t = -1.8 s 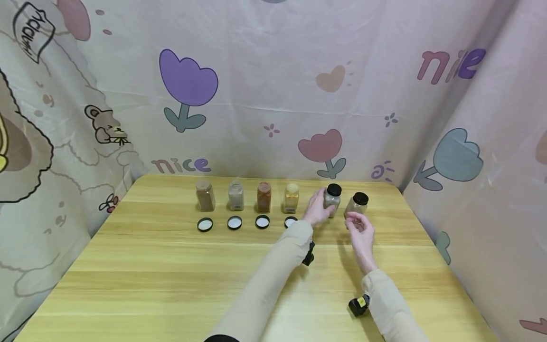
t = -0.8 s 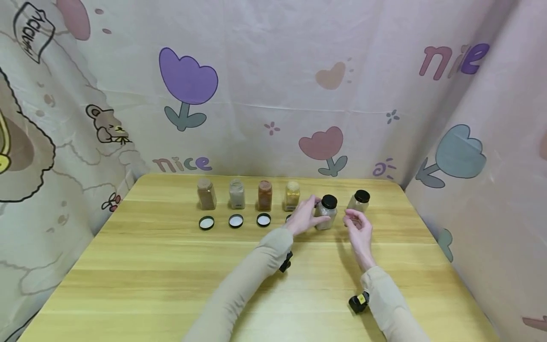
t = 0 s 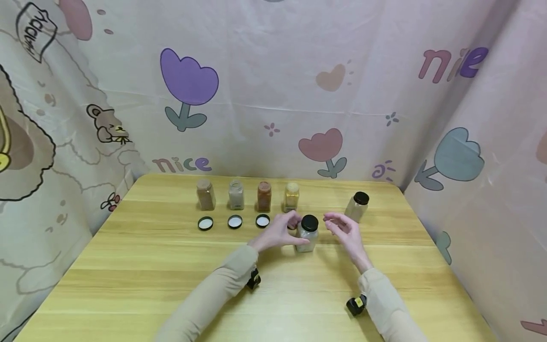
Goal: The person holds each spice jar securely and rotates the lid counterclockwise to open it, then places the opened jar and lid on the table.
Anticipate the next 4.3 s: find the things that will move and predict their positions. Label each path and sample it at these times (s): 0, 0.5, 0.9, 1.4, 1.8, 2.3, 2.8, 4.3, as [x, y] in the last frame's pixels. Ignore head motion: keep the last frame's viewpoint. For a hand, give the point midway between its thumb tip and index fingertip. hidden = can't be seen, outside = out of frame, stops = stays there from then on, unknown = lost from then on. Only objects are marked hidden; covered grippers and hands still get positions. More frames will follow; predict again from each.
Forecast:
clear jar of pale spice: [306, 237] [294, 242] [293, 242] stops
black screw lid with white lining: [309, 223] [297, 226] [295, 225] [294, 225] stops
left hand: [301, 234] [289, 239] [286, 239] stops
right hand: [322, 220] [299, 227] [290, 227] [286, 227] [286, 226] [285, 225] stops

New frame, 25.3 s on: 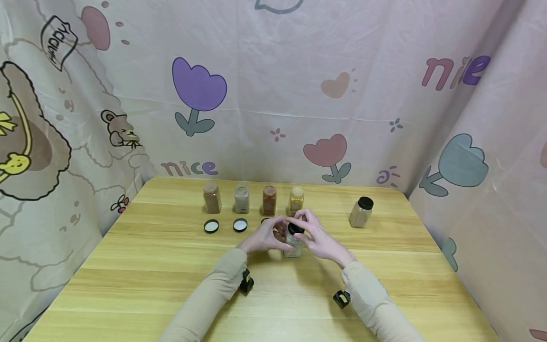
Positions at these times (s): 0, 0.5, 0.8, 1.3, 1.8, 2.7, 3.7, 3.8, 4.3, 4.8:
clear jar of pale spice: [294, 243] [294, 243] [294, 243] [294, 243] [294, 243] [294, 241] [297, 240] [299, 239] [306, 235] [311, 229]
black screw lid with white lining: [296, 227] [297, 226] [296, 226] [297, 226] [297, 225] [313, 227] [328, 241] [329, 241] [331, 244] [333, 244]
left hand: [288, 241] [287, 241] [287, 241] [287, 241] [288, 240] [288, 241] [291, 240] [293, 239] [301, 234] [306, 226]
right hand: [285, 229] [286, 228] [285, 228] [286, 229] [287, 229] [309, 225] [324, 240] [326, 242] [328, 245] [328, 246]

